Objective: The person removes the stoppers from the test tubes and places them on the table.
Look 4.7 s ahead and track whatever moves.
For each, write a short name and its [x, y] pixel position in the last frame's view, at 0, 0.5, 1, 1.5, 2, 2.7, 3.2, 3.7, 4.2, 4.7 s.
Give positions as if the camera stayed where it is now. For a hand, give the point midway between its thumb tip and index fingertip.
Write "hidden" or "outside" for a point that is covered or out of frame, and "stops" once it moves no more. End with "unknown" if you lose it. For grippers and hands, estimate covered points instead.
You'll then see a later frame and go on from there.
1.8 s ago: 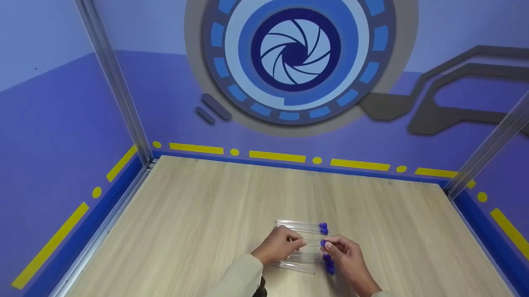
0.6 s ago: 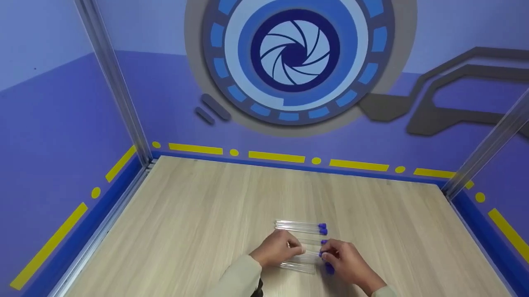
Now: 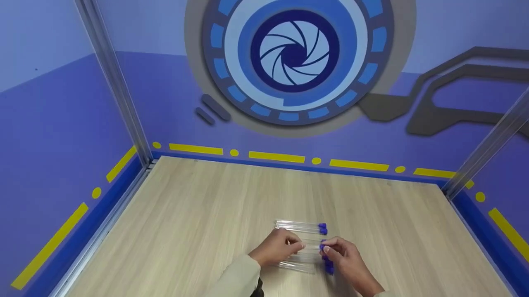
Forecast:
left hand: [305, 250] [303, 245] [300, 244] [298, 245] [298, 246] [298, 245] [298, 247] [299, 246] [297, 243] [293, 237]

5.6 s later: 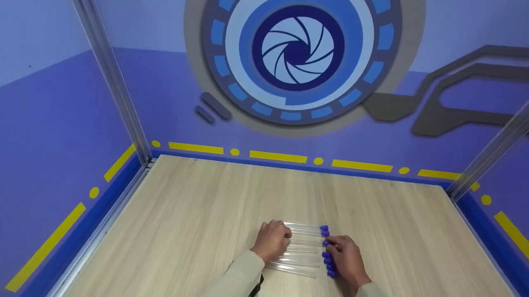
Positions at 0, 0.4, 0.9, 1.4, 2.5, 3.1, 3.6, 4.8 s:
blue stopper: [326, 243] [326, 244] [329, 242] [327, 242] [322, 249] [320, 253] [321, 246] [321, 244]
left hand: [292, 240] [292, 243] [294, 241] [297, 243] [302, 248] [301, 252] [301, 249] [300, 247]
right hand: [330, 244] [330, 246] [331, 243] [329, 244] [321, 253] [322, 256] [324, 249] [322, 247]

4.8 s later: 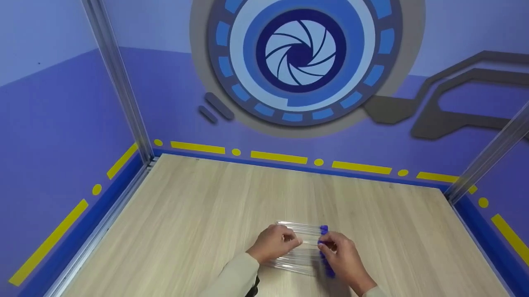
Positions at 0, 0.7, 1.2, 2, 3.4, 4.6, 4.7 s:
right hand: [322, 246] [324, 240] [328, 240] [331, 246] [332, 252] [335, 245] [336, 244]

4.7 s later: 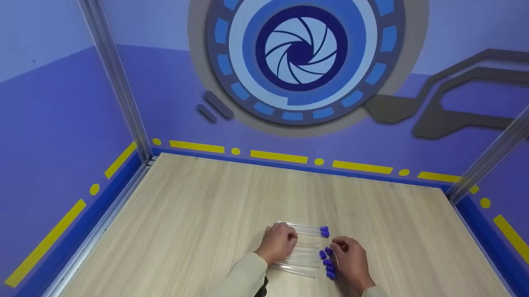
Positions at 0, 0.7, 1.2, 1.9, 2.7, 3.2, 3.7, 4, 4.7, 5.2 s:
left hand: [298, 242] [296, 233] [295, 225] [293, 227] [293, 227] [293, 227] [296, 225] [295, 225] [308, 229] [310, 232]
right hand: [336, 245] [335, 238] [329, 231] [326, 232] [327, 232] [327, 233] [329, 232] [330, 229] [325, 226] [326, 230]

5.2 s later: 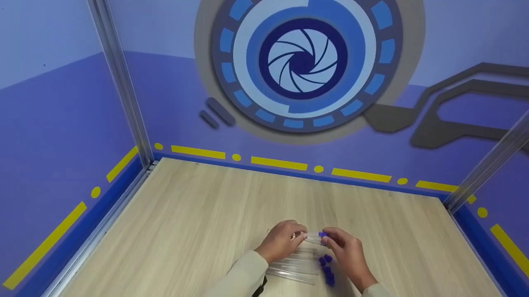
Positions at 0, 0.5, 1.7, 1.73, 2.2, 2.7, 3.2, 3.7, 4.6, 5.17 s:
clear test tube: [304, 238] [303, 239] [303, 239] [303, 239] [302, 245] [304, 242] [303, 243] [303, 243] [302, 247] [302, 249]
left hand: [310, 239] [310, 243] [310, 238] [309, 239] [310, 250] [310, 243] [305, 240] [304, 242] stops
right hand: [326, 237] [326, 242] [326, 238] [326, 239] [326, 250] [330, 242] [334, 244] [337, 248] [332, 252] [332, 249]

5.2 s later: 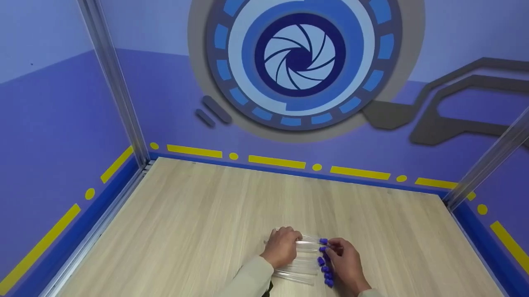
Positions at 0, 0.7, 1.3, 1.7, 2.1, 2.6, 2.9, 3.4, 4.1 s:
right hand: [331, 248] [325, 240] [321, 244] [321, 238] [321, 233] [329, 234] [329, 236] [329, 239] [328, 245]

